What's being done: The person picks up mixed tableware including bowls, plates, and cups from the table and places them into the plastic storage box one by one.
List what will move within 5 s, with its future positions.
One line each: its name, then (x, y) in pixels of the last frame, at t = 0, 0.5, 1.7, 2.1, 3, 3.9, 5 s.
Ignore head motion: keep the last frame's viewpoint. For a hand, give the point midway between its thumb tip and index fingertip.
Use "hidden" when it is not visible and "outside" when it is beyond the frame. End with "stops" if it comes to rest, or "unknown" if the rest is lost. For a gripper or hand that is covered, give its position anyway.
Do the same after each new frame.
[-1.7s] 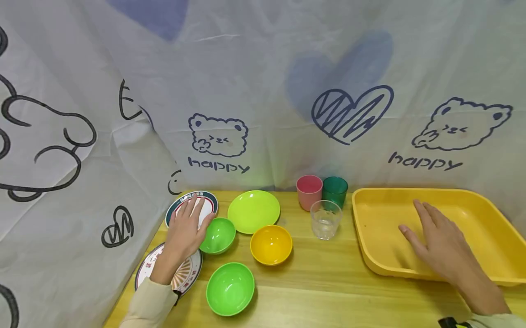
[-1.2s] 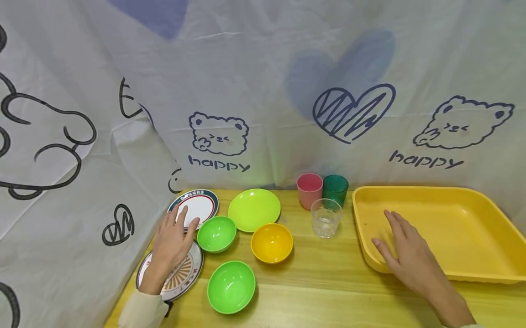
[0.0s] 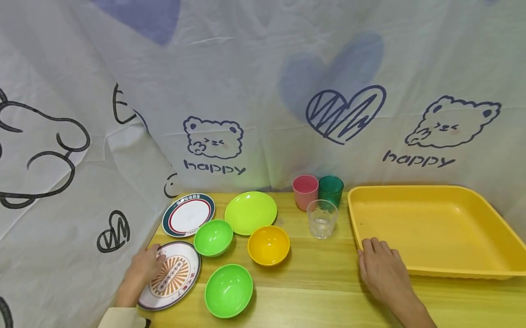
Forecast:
white plate with orange sunburst pattern: (168, 275) (168, 276) (161, 237) (186, 217) (212, 204) (243, 203) (286, 207)
left hand: (164, 246) (161, 247) (134, 219) (157, 205) (183, 196) (213, 195) (252, 198)

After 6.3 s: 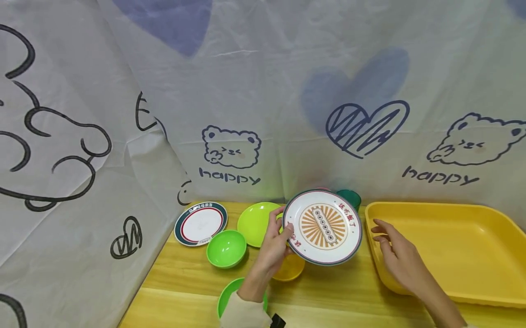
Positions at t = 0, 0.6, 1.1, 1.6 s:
white plate with orange sunburst pattern: (322, 227) (329, 233) (340, 238) (371, 235)
left hand: (287, 212) (294, 216) (304, 222) (286, 220)
right hand: (367, 224) (351, 221) (362, 220) (394, 219)

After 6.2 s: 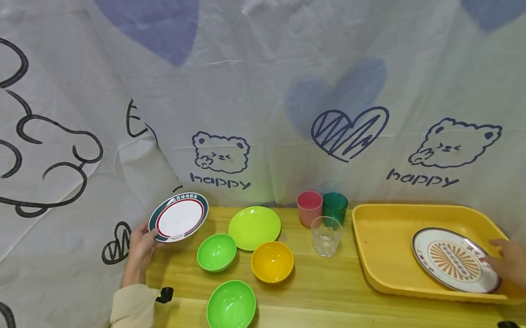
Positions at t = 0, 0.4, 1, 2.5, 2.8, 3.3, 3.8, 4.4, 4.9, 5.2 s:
white plate with teal and red rim: (179, 217) (183, 212) (183, 210) (220, 208) (228, 209) (245, 213) (258, 217) (273, 224) (286, 231) (295, 237)
left hand: (158, 221) (159, 215) (158, 211) (193, 207) (201, 207) (216, 207) (228, 209) (243, 213) (254, 217) (263, 221)

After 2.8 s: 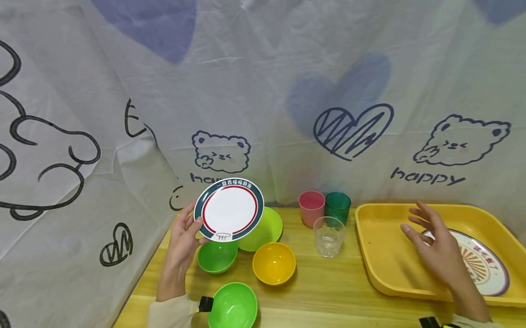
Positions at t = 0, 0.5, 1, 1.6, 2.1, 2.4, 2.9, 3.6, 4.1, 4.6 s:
white plate with teal and red rim: (229, 210) (246, 213) (260, 218) (275, 225) (288, 232) (298, 238) (310, 245) (316, 247) (345, 241) (401, 234)
left hand: (201, 208) (216, 208) (228, 210) (244, 214) (255, 218) (264, 222) (275, 227) (282, 232) (283, 235) (263, 217)
right hand: (400, 209) (383, 212) (369, 216) (351, 221) (341, 224) (339, 223) (332, 226) (337, 229) (366, 221) (421, 216)

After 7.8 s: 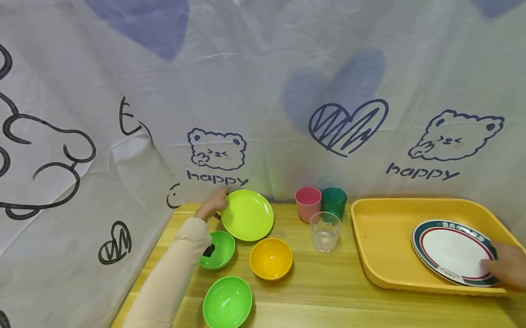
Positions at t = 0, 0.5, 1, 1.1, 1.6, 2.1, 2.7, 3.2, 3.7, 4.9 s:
lime green plate: (247, 215) (237, 205) (233, 207) (233, 207) (230, 209) (229, 204) (234, 201) (241, 205) (255, 210) (281, 222)
left hand: (229, 198) (215, 196) (210, 198) (209, 198) (204, 198) (201, 200) (207, 200) (214, 203) (227, 204) (250, 211)

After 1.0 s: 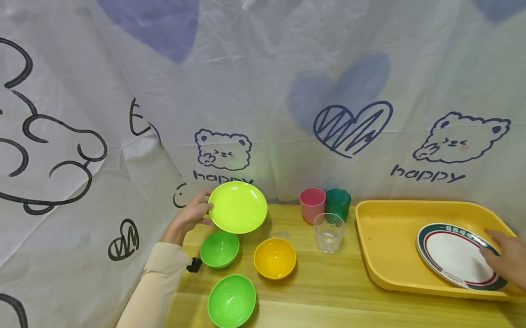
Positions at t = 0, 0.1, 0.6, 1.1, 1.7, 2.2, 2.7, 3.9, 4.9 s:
lime green plate: (238, 207) (238, 207) (235, 208) (234, 204) (239, 200) (246, 204) (260, 210) (285, 222) (308, 237)
left hand: (216, 198) (215, 198) (210, 197) (207, 199) (213, 199) (220, 202) (232, 203) (255, 211) (275, 221)

